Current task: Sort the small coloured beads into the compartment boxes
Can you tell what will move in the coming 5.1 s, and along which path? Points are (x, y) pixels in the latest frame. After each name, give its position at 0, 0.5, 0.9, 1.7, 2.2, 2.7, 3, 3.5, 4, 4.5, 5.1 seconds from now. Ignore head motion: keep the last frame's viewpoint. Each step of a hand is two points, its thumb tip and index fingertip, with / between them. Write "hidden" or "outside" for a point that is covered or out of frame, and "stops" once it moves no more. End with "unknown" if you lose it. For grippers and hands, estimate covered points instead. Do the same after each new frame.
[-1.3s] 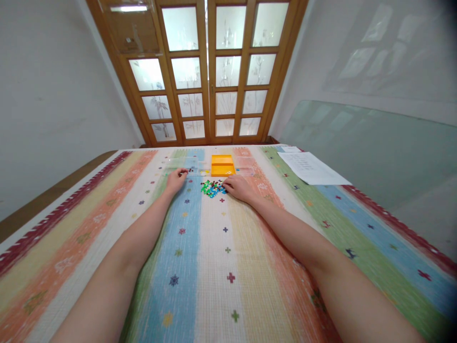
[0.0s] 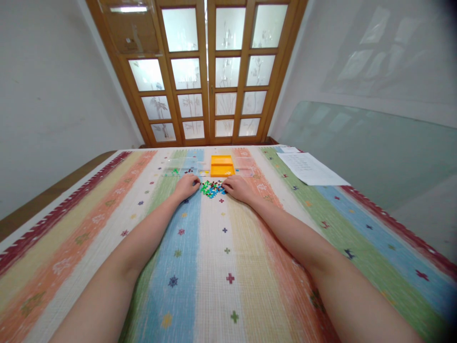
small dark brown bead: hidden hidden hidden hidden hidden (200, 183) (199, 182) (192, 174) (188, 170) hidden hidden
left hand: (200, 185)/(200, 185) (199, 183)/(200, 183) (200, 185)/(200, 185) (201, 185)/(201, 187) (197, 185)/(199, 186) (197, 185)/(201, 187) (197, 185)/(199, 186) (191, 177)/(194, 177) (187, 173)/(188, 171) (192, 177)/(194, 173) (202, 183)/(202, 184)

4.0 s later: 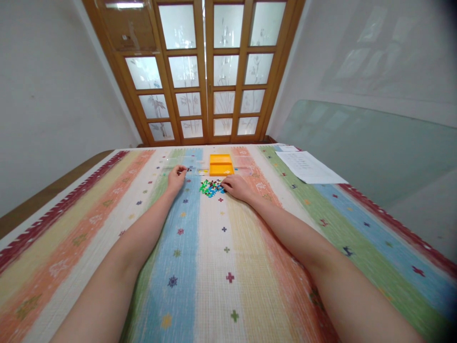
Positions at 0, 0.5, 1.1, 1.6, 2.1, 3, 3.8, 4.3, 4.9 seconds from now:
small green bead: hidden hidden (201, 181) (195, 175) (175, 167) hidden hidden hidden hidden
small pink bead: hidden hidden hidden hidden hidden (222, 190) (225, 178) (246, 166) hidden
left hand: (186, 172)/(187, 170) (191, 176)/(193, 172) (201, 183)/(201, 183) (194, 178)/(196, 178) (176, 168)/(175, 167) (178, 169)/(177, 165) (215, 192)/(221, 191) stops
right hand: (222, 185)/(222, 188) (222, 185)/(222, 188) (222, 185)/(222, 188) (222, 185)/(222, 188) (222, 184)/(223, 188) (225, 192)/(223, 193) (225, 180)/(224, 183) (248, 170)/(243, 164) (224, 187)/(223, 188)

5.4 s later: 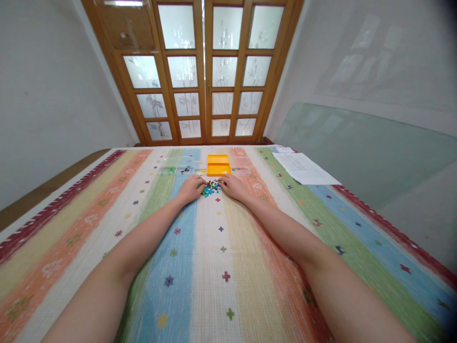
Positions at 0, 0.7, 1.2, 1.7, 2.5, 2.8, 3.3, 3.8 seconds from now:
small white bead: hidden (221, 185) (221, 186) (223, 175) (221, 174) (223, 174) hidden hidden
right hand: (220, 183)/(218, 184) (223, 187)/(221, 187) (222, 189)/(221, 190) (225, 178)/(224, 179) (224, 175)/(221, 175) (225, 175)/(222, 175) (221, 179)/(218, 180) (220, 179)/(219, 181)

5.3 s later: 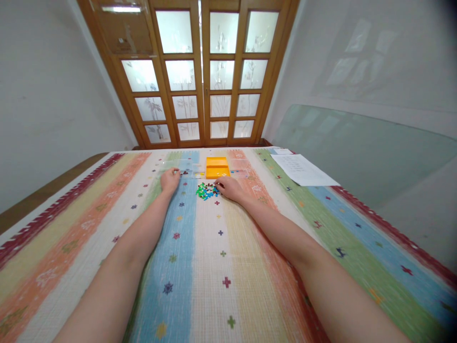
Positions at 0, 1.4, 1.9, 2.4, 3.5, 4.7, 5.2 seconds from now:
small dark red bead: hidden (197, 186) (196, 185) (193, 184) (179, 172) hidden hidden
left hand: (180, 172)/(179, 171) (198, 189)/(198, 188) (196, 188)/(196, 188) (194, 187)/(194, 187) (179, 172)/(179, 172) (198, 186)/(200, 187) (193, 178)/(195, 179)

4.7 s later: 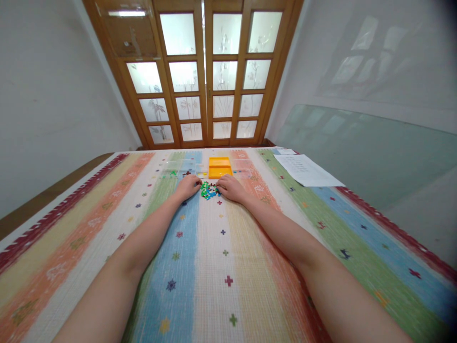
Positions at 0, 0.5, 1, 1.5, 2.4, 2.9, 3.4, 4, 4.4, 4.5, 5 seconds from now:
small dark brown bead: (201, 184) (195, 177) (182, 171) hidden hidden hidden hidden hidden hidden hidden hidden
small white bead: hidden hidden hidden hidden (215, 183) (215, 181) (222, 172) hidden hidden hidden hidden
left hand: (201, 186)/(202, 186) (196, 178)/(197, 179) (182, 172)/(183, 167) (193, 177)/(196, 174) (202, 185)/(205, 184) (202, 185)/(205, 184) (202, 184)/(205, 184) (202, 185)/(205, 184) (202, 186)/(207, 185) (202, 186)/(208, 185) (199, 184)/(201, 184)
right hand: (217, 187)/(216, 189) (218, 187)/(217, 190) (218, 187)/(217, 190) (222, 183)/(217, 184) (218, 185)/(214, 186) (218, 187)/(212, 186) (226, 177)/(220, 173) (229, 175)/(226, 168) (219, 182)/(214, 178) (217, 184)/(211, 181) (212, 190)/(205, 188)

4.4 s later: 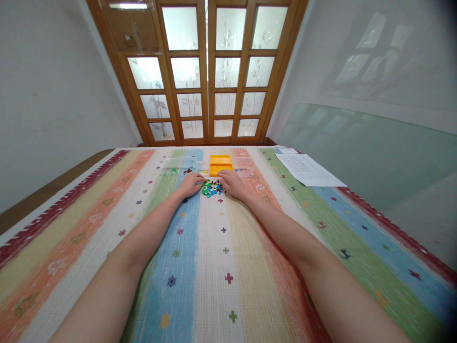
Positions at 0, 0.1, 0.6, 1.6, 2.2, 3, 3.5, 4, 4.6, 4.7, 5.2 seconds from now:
small green bead: hidden hidden hidden (204, 181) (205, 180) (204, 176) (182, 168) hidden hidden hidden hidden
left hand: (203, 184)/(208, 183) (203, 184)/(209, 183) (200, 182)/(202, 181) (203, 183)/(206, 183) (204, 183)/(207, 184) (204, 181)/(208, 179) (181, 170)/(185, 166) unknown
right hand: (220, 180)/(215, 176) (218, 182)/(212, 179) (213, 188)/(206, 186) (211, 186)/(208, 186) (212, 186)/(208, 185) (224, 176)/(221, 172) (223, 179)/(222, 175) (222, 179)/(220, 176) stops

